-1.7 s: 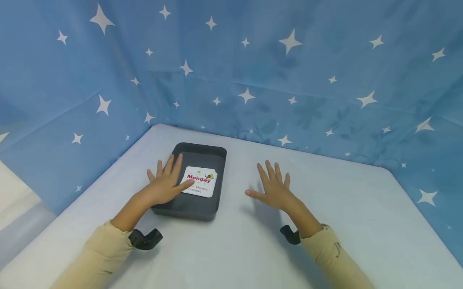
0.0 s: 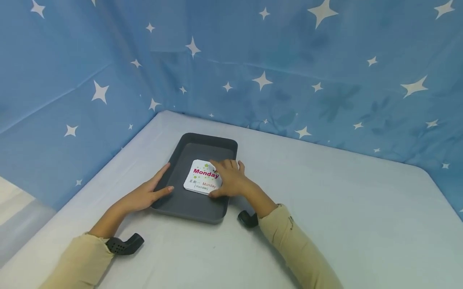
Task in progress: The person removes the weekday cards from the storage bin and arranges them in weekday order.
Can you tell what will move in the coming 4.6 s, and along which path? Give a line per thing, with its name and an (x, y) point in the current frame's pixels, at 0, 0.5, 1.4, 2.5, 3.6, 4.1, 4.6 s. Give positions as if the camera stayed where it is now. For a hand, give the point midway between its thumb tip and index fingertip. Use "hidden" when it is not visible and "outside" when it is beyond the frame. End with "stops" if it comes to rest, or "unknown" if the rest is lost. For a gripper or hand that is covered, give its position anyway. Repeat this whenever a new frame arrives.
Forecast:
white Monday card: (204, 177) (212, 168) (240, 166) (256, 172) stops
right hand: (213, 178) (223, 170) (250, 169) (264, 174) (264, 178) (264, 177) (253, 166)

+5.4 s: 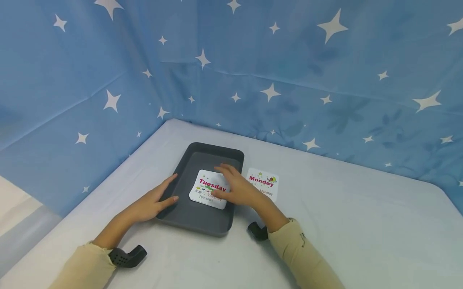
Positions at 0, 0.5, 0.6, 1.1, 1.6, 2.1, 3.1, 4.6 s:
white Tuesday card: (211, 189) (211, 189) (211, 189) (210, 189) (209, 187) (209, 188) (210, 190) (246, 188)
right hand: (217, 179) (216, 191) (217, 191) (217, 191) (215, 191) (215, 190) (218, 192) (256, 194)

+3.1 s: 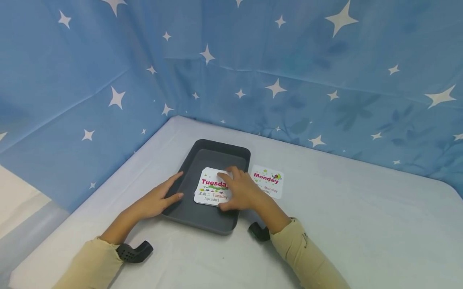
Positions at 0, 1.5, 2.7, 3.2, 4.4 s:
white Tuesday card: (215, 187) (252, 186) (313, 190) stops
right hand: (222, 190) (260, 192) (321, 195) stops

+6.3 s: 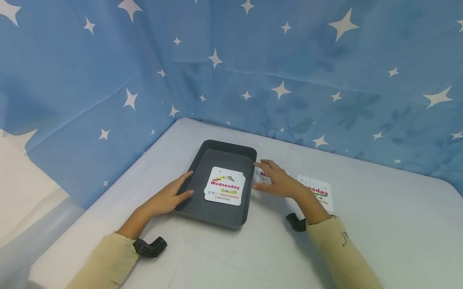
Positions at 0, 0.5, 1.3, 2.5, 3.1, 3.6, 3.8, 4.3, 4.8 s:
white Wednesday card: (225, 186) (225, 186) (225, 188) (224, 190) (226, 184) (264, 179) (288, 183) (351, 196) (359, 204)
right hand: (258, 175) (235, 185) (234, 192) (232, 192) (235, 186) (273, 185) (297, 191) (360, 206) (369, 212)

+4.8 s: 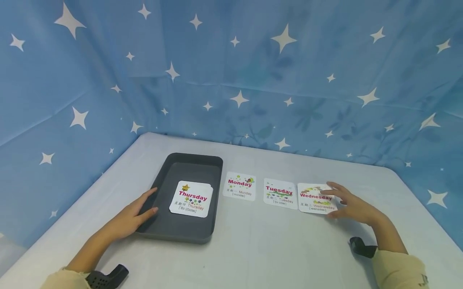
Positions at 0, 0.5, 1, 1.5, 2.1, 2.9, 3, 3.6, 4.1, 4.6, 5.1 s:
right hand: (327, 205) (329, 208) (328, 205) (329, 200) (329, 199) (280, 176) (254, 174) (202, 194) (204, 197) stops

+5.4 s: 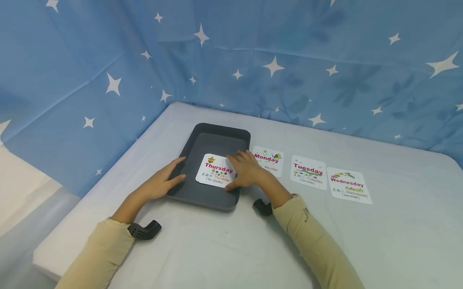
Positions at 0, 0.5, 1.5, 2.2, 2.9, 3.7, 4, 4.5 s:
right hand: (229, 171) (228, 172) (227, 175) (227, 177) (228, 176) (226, 180) stops

